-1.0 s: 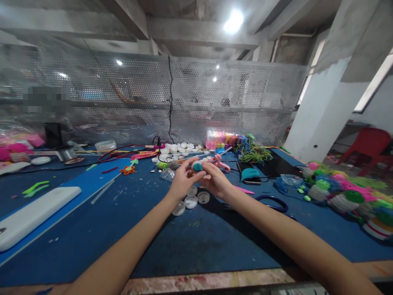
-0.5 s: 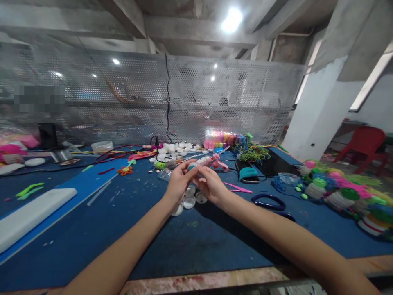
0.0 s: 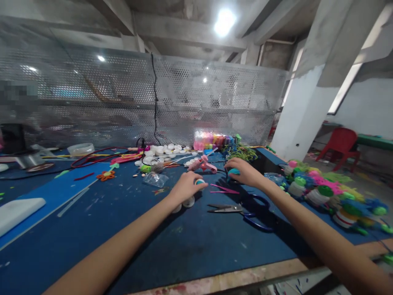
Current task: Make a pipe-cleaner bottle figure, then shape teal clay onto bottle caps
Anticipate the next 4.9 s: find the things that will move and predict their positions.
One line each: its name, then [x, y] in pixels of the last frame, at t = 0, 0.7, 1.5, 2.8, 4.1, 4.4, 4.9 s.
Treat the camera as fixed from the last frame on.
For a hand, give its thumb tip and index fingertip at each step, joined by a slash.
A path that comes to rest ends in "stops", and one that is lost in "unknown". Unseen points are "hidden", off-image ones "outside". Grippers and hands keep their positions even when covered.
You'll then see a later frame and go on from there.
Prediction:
white bottle cap with teal clay: [200, 182] [204, 187] [204, 187] [204, 190] hidden [196, 179] [194, 180]
left hand: [207, 185]/[203, 183] [234, 179]/[228, 179] [208, 168]/[205, 171] [205, 198]/[205, 192] [216, 174]/[212, 177] [189, 178]/[188, 176] [196, 178]/[193, 180]
right hand: [230, 174]/[224, 170] [235, 177]/[228, 176] [234, 175]/[228, 167] [231, 180]/[228, 178] [238, 176]/[232, 175] [239, 176]/[232, 177] [235, 176]/[230, 173]

